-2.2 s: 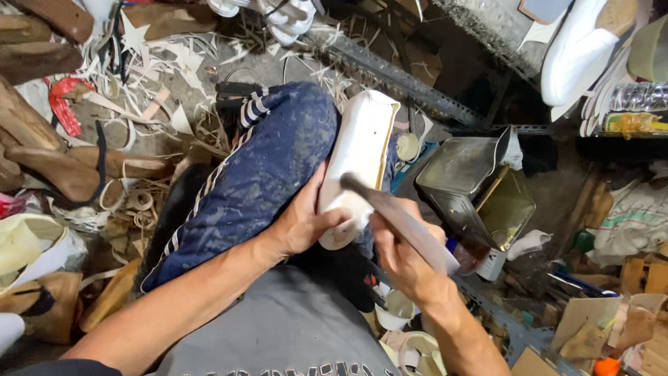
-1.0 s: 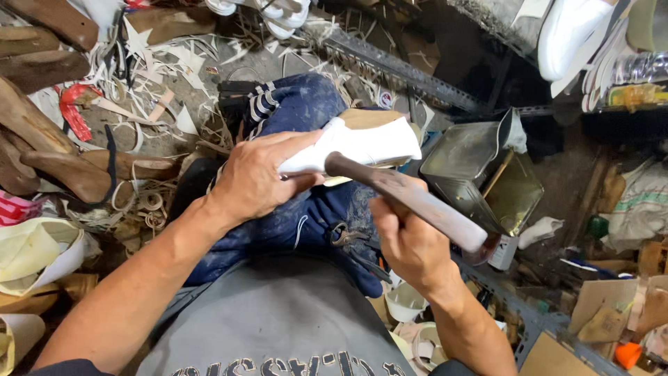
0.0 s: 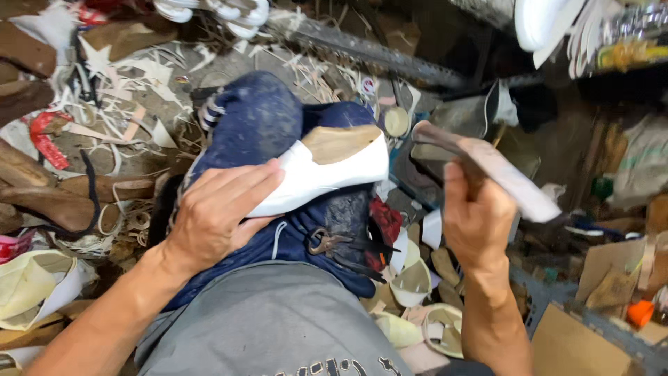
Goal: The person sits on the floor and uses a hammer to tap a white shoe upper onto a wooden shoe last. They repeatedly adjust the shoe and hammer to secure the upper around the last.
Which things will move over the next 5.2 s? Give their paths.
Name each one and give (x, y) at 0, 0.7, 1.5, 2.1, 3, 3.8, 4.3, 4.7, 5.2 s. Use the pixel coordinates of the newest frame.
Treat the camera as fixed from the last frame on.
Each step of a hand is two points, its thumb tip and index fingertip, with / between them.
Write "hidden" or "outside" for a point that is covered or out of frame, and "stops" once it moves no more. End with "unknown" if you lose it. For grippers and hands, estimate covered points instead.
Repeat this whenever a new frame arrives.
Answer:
white shoe upper on wooden last: (318, 167) (327, 166) (325, 160) (332, 163) (330, 166) (324, 157) (351, 189) (335, 188) (317, 157)
wooden-handled cobbler's hammer: (480, 169) (423, 194) (459, 177) (443, 218) hidden outside stops
left hand: (276, 208)/(282, 172) (288, 202)/(289, 167) (284, 200)/(284, 159) (287, 201)/(288, 162) (283, 205)/(286, 167) (368, 135)/(354, 83) (352, 232)/(361, 170) (330, 237)/(260, 182) (273, 196)/(257, 139)
right hand: (454, 162)/(450, 156) (387, 195)/(381, 176) (432, 168)/(424, 149) (408, 197)/(411, 215) unknown

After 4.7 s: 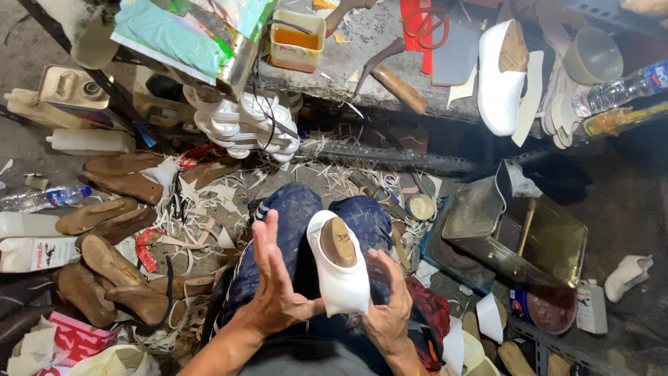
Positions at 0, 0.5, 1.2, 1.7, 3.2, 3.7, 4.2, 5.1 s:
white shoe upper on wooden last: (338, 261) (325, 240) (318, 252) (321, 254) (334, 259) hidden hidden (332, 246)
wooden-handled cobbler's hammer: (390, 81) (390, 81) (390, 81) (390, 81) (382, 68) (440, 69) stops
left hand: (337, 304)/(274, 252) (294, 273)/(281, 230) (306, 282)/(304, 249) (312, 281)/(307, 268) (298, 270)/(293, 246) unknown
right hand: (355, 284)/(382, 254) (343, 275)/(356, 243) (319, 269)/(320, 247) (316, 276)/(323, 268) (386, 91)/(395, 79) (394, 71)/(397, 64) (386, 59)/(383, 64) (338, 268)/(336, 276)

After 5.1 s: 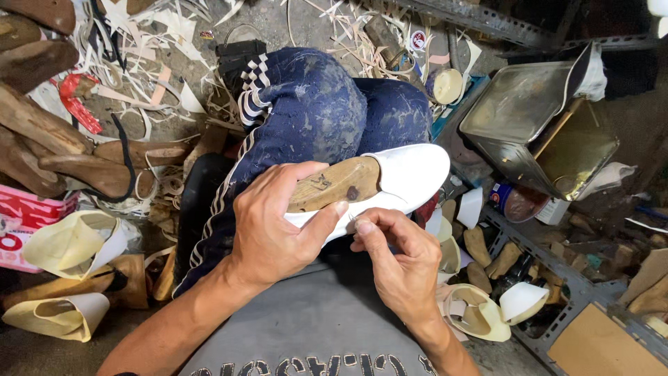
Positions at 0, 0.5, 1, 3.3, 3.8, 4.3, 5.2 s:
small shoe tack: hidden hidden hidden hidden hidden outside (354, 224)
right hand: (365, 222)/(360, 228) (366, 222)/(362, 226) (366, 221)/(362, 226) outside outside outside (366, 224)/(361, 225)

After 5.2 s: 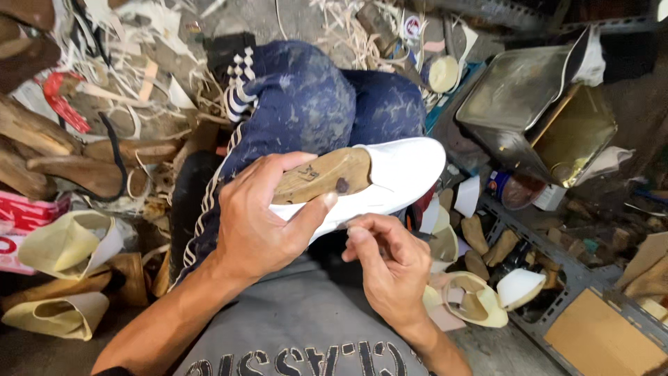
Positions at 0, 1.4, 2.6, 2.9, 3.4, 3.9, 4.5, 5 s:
wooden-handled cobbler's hammer: hidden hidden hidden outside (589, 92) (432, 210) (422, 223) (420, 225)
small shoe tack: (345, 227) (336, 215) (331, 193) (331, 195) (331, 198) hidden hidden hidden
left hand: (326, 194)/(311, 160) (325, 196)/(308, 163) (319, 177)/(306, 148) (318, 179)/(305, 149) (321, 180)/(309, 151) (317, 178)/(310, 150) (320, 173)/(310, 148) (315, 170)/(307, 150)
right hand: (358, 226)/(353, 227) (349, 218)/(347, 221) outside outside (544, 110)/(535, 93) (414, 233)/(412, 228) (412, 242)/(406, 218) (397, 240)/(386, 221)

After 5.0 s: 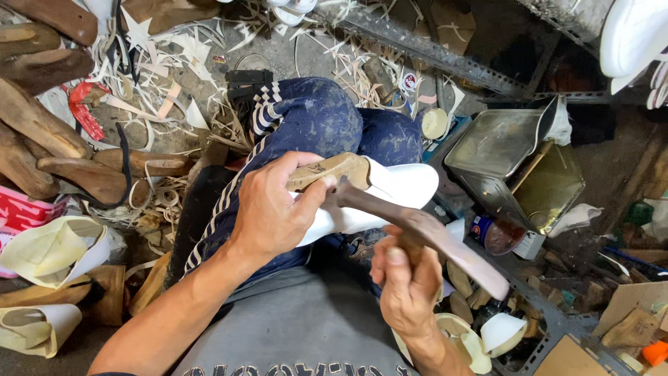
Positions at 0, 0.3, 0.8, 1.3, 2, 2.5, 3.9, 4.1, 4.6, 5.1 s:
white shoe upper on wooden last: (357, 193) (357, 190) (351, 205) (398, 284) (382, 170) (388, 166) (397, 144) (400, 145) (398, 156) (403, 160)
wooden-handled cobbler's hammer: (415, 230) (402, 225) outside outside outside hidden hidden hidden hidden hidden
metal lasting pliers: (379, 258) (379, 258) (379, 258) (379, 258) (412, 273) (364, 226) (384, 198) (377, 200) (364, 210) (361, 207)
left hand: (326, 179)/(320, 163) (326, 176)/(319, 163) (303, 232)/(296, 179) (385, 311)/(385, 278) (336, 198)/(325, 146) (352, 191)/(362, 156) (361, 162)/(371, 125) (362, 164)/(372, 127) (353, 177)/(366, 133) (368, 186)/(379, 132)
right hand: (393, 246)/(383, 231) (393, 245)/(386, 232) outside (481, 128)/(486, 102) (429, 288)/(381, 266) (359, 252)/(359, 224) (381, 229)/(382, 238) (374, 226)/(380, 230) (367, 234)/(363, 218) (356, 228)/(358, 219)

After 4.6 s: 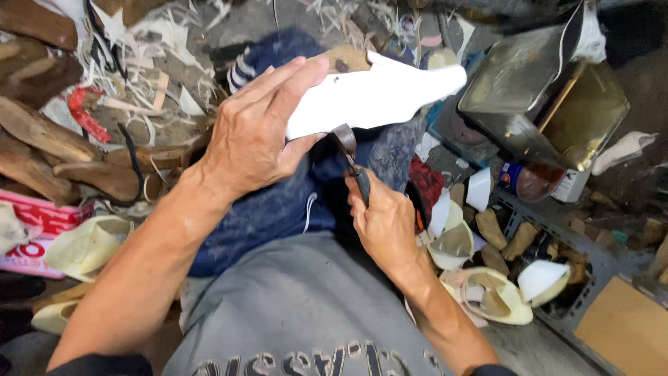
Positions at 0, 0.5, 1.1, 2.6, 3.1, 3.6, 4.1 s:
white shoe upper on wooden last: (365, 92) (375, 97) (369, 103) (372, 110) (377, 109) (379, 104) (371, 107)
metal lasting pliers: (353, 164) (352, 175) (380, 227) (381, 187) (381, 176) (380, 176) (390, 268)
left hand: (324, 127)/(319, 69) (343, 134)/(342, 69) (323, 141)/(348, 75) (334, 137)/(351, 94) (337, 147)/(357, 106) (360, 137)/(355, 78) (352, 133)/(369, 90)
right hand: (357, 189)/(351, 172) (349, 185)/(350, 176) (367, 208)/(388, 169) (396, 172)/(405, 156) (391, 169)/(396, 162) (386, 164)/(395, 162) (376, 240)/(363, 219)

